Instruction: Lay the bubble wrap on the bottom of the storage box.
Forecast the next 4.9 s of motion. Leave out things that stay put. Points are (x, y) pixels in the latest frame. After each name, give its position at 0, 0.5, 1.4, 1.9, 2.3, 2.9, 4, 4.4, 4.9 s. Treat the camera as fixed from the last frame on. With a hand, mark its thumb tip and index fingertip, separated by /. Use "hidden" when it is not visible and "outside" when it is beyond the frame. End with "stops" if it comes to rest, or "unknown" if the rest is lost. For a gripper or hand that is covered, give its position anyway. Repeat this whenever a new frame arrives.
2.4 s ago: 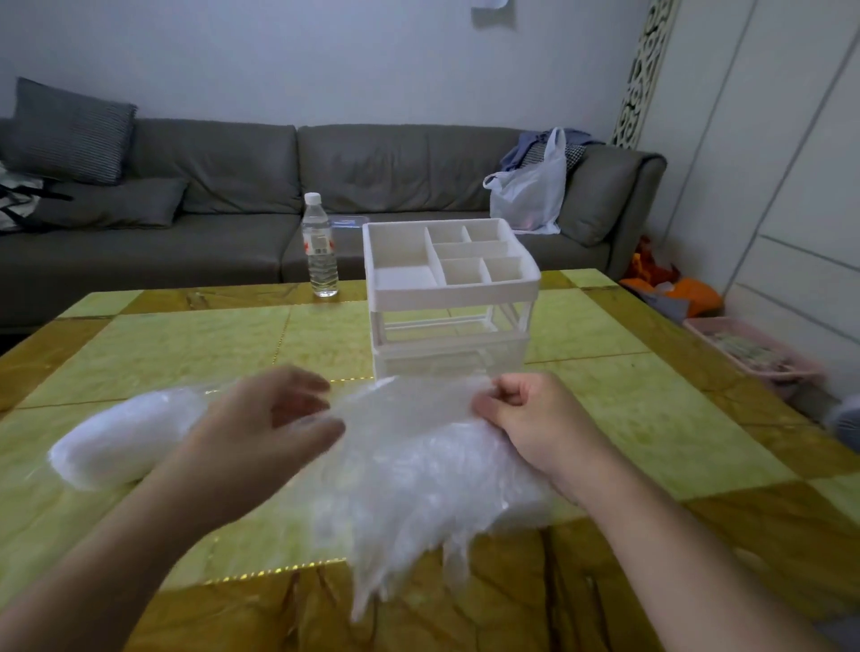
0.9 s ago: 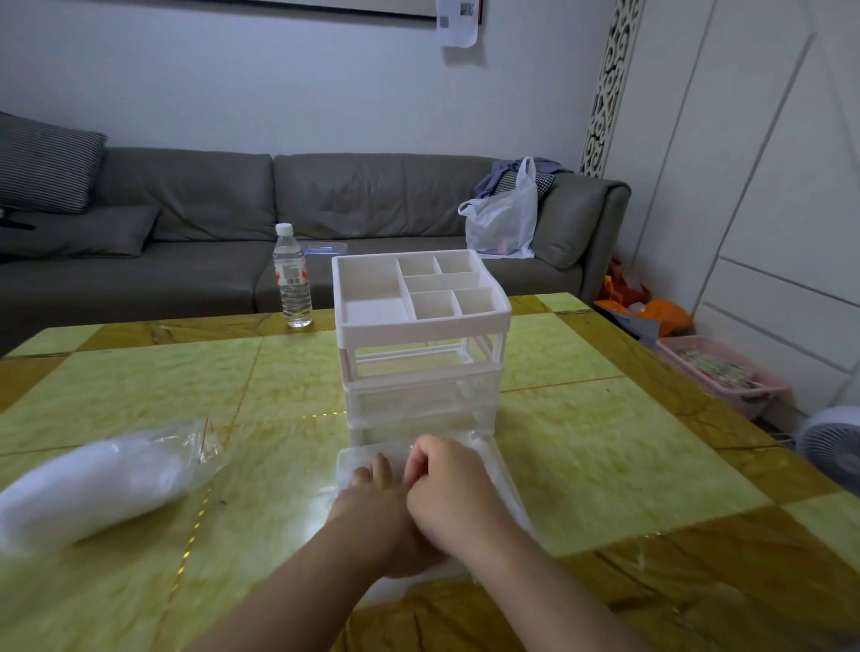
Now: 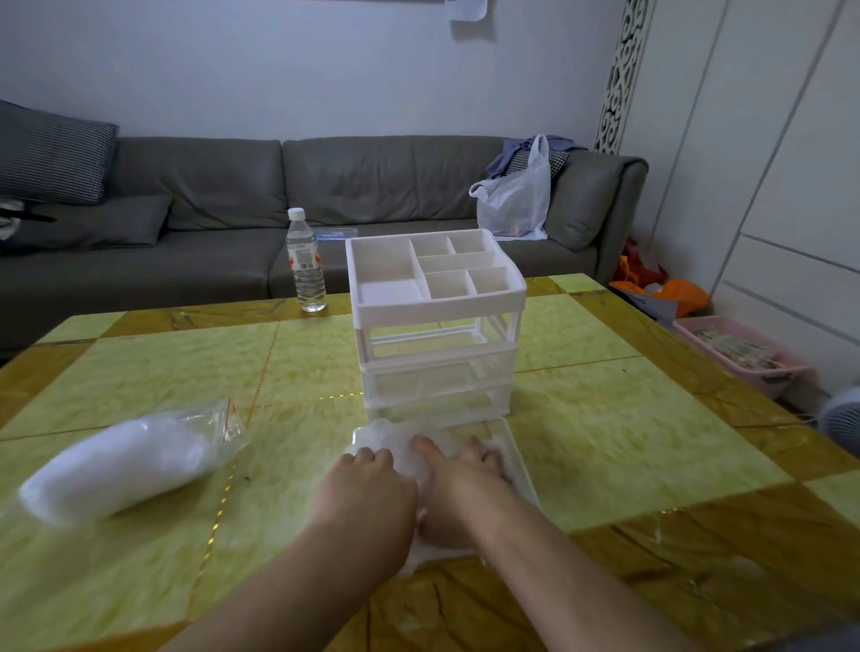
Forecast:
thin translucent plastic wrap: (414, 484) (406, 504) (418, 515) (428, 502) (421, 509) (427, 491) (424, 490) (431, 489) (471, 397)
clear plastic drawer: (441, 492) (441, 492) (441, 492) (441, 492) (441, 492) (441, 492) (441, 492) (438, 505) (478, 414)
left hand: (390, 505)/(393, 484) (396, 506)/(399, 477) (404, 484)/(430, 444) (385, 495)/(387, 459) (389, 462)/(401, 438) (420, 521)/(417, 520) (353, 523)/(398, 541) (382, 609)/(381, 490) (438, 468)/(418, 420)
right hand: (418, 524)/(412, 442) (411, 528)/(410, 464) (402, 515)/(419, 463) (432, 521)/(431, 437) (433, 528)/(436, 446) (440, 527)/(433, 450) (495, 509)/(460, 527) (525, 578)/(500, 465) (564, 458)/(536, 361)

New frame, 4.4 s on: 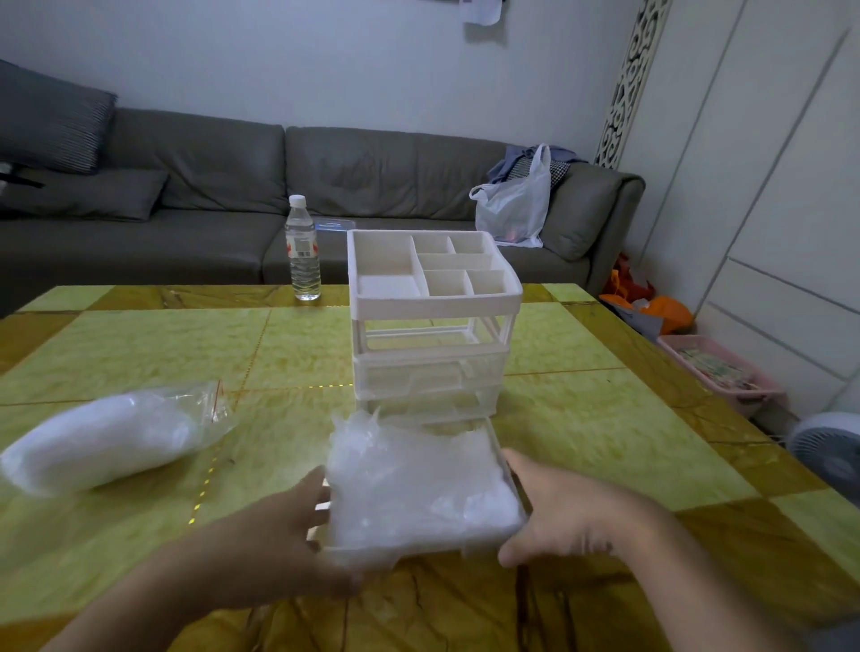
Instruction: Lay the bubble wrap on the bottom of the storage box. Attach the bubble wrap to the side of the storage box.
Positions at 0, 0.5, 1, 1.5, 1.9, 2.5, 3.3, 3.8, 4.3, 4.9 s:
thin translucent plastic wrap: (417, 481) (463, 393) (461, 366) (445, 347) (434, 335) (419, 373) (438, 379) (403, 378) (422, 367) (396, 359)
clear plastic drawer: (422, 497) (467, 411) (464, 384) (449, 368) (440, 362) (421, 395) (427, 398) (413, 400) (424, 388) (406, 386)
left hand: (362, 594)/(367, 479) (427, 459)/(410, 412) (426, 421)/(408, 376) (410, 397)/(360, 316) (401, 375)/(366, 316) (379, 426)/(333, 363) (345, 401)/(339, 409) (338, 382)/(315, 382) (379, 408)/(342, 327) (367, 387)/(320, 340)
right hand: (501, 572)/(484, 462) (548, 458)/(528, 363) (537, 414)/(520, 348) (525, 400)/(509, 342) (513, 385)/(502, 338) (491, 398)/(523, 320) (366, 371)/(363, 389) (446, 385)/(441, 348) (470, 380)/(487, 322) (391, 392)/(375, 362)

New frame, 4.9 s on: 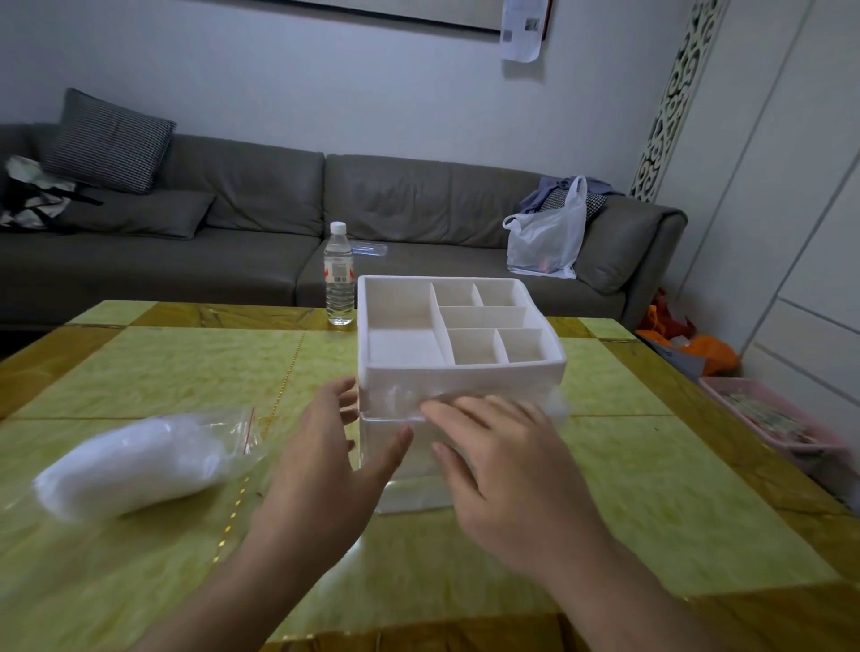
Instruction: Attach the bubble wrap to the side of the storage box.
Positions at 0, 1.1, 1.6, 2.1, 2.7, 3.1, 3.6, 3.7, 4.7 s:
thin translucent plastic wrap: (443, 405) (466, 401) (460, 399) (460, 399) (459, 399) (458, 399) hidden hidden hidden
clear plastic drawer: (450, 433) (466, 423) (460, 420) (460, 420) (457, 413) (459, 418) (456, 412) (456, 413) (453, 420)
left hand: (411, 433)/(363, 379) (417, 418)/(425, 425) (372, 419)/(385, 407) (399, 413)/(398, 423) (408, 447)/(439, 423) (395, 439)/(431, 413) (400, 418)/(382, 373) (395, 410)/(378, 375) (404, 395)/(368, 380)
right hand: (437, 441)/(420, 406) (525, 415)/(514, 418) (543, 411)/(533, 416) (525, 407)/(527, 432) (448, 408)/(432, 409) (482, 408)/(482, 410) (518, 396)/(534, 370) (518, 392)/(541, 374) (456, 397)/(445, 414)

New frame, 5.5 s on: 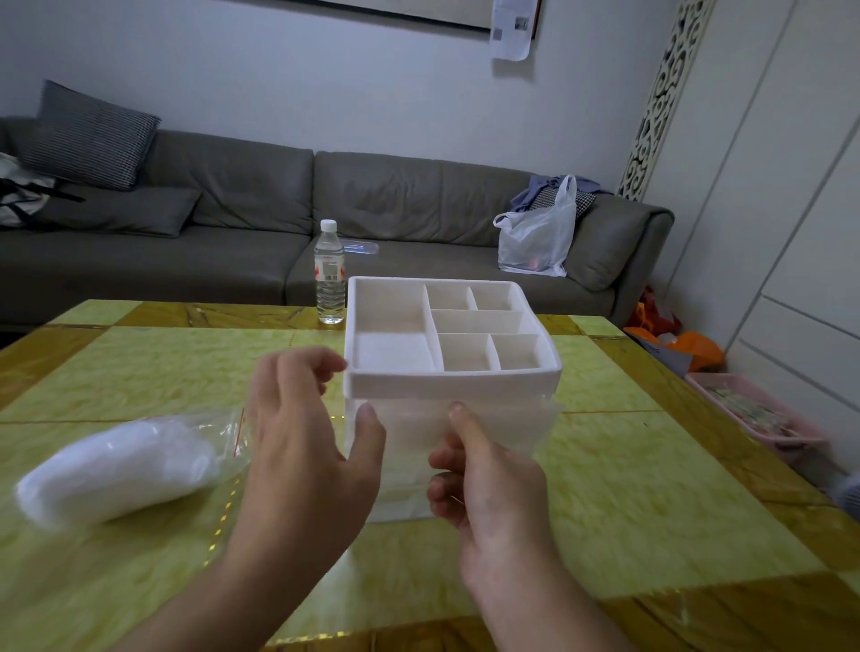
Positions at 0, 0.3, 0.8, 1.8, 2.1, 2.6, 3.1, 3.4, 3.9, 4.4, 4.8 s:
thin translucent plastic wrap: (437, 410) (479, 410) (483, 408) (457, 409) (457, 406) (461, 405) hidden hidden hidden hidden hidden
left hand: (365, 405)/(345, 367) (393, 481)/(429, 426) (422, 449)/(424, 448) (387, 459)/(396, 449) (387, 459)/(395, 453) (373, 426)/(385, 395) (386, 408)/(350, 371) (394, 409)/(352, 376) (410, 406)/(351, 382) (401, 411)/(352, 387) (400, 407)/(354, 383)
right hand: (448, 413)/(436, 444) (445, 414)/(433, 444) (447, 415)/(431, 443) (496, 414)/(507, 419) (501, 413)/(509, 436) (522, 421)/(556, 380) (515, 400)/(540, 371) (513, 398)/(540, 375) (509, 411)/(526, 434) (438, 415)/(429, 434) (440, 419)/(428, 438)

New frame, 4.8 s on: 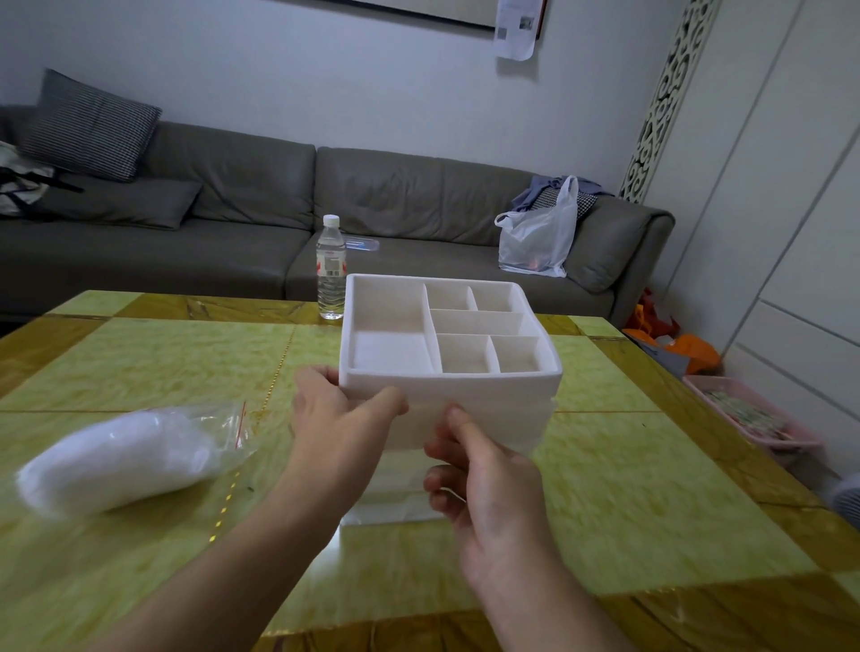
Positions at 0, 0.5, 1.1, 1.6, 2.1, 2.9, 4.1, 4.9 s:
clear plastic drawer: (450, 425) (439, 425) (444, 426) (449, 427) (452, 429) (432, 398) stops
clear zip bag with red seal: (134, 457) (134, 457) (134, 457) (134, 457) (134, 457) (134, 457) (134, 457) (220, 511)
bundle of white plastic wrap: (117, 461) (117, 461) (117, 461) (117, 461) (117, 461) (117, 461) (117, 461) (213, 504)
left hand: (404, 401)/(358, 377) (399, 408)/(358, 382) (409, 424)/(359, 384) (416, 427)/(359, 385) (405, 422)/(358, 385) (402, 402)/(354, 383) (232, 457)/(209, 373) (163, 534)/(199, 478)
right hand: (443, 414)/(431, 434) (447, 430)/(438, 404) (420, 429)/(420, 429) (436, 440)/(420, 417) (520, 421)/(566, 379) (482, 441)/(482, 467) (350, 627)/outside (229, 553)/(238, 466)

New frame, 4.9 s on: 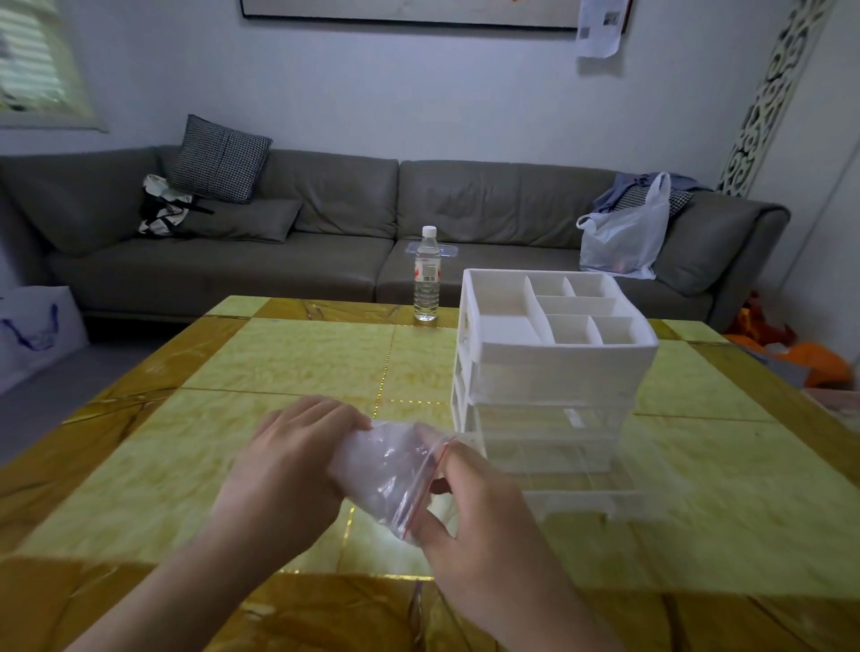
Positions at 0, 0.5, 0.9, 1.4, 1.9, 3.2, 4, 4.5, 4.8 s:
clear zip bag with red seal: (376, 470) (380, 488) (377, 487) (375, 506) (355, 454) (246, 446) (246, 446) hidden hidden
bundle of white plastic wrap: (365, 467) (372, 485) (370, 485) (373, 502) (423, 480) (345, 473) (340, 506) (350, 481) (322, 484)
left hand: (341, 483)/(369, 441) (380, 522)/(395, 449) (359, 512)/(380, 434) (354, 513)/(380, 466) (324, 454)/(327, 433) (350, 454)/(386, 475) (343, 486)/(359, 496) (316, 472)/(313, 469) (286, 468)/(266, 462)
right hand: (402, 497)/(405, 431) (412, 524)/(405, 468) (455, 485)/(421, 502) (393, 560)/(385, 483) (451, 508)/(454, 500) (398, 545)/(394, 500) (370, 473)/(403, 505) (412, 474)/(424, 482) (388, 492)/(409, 494)

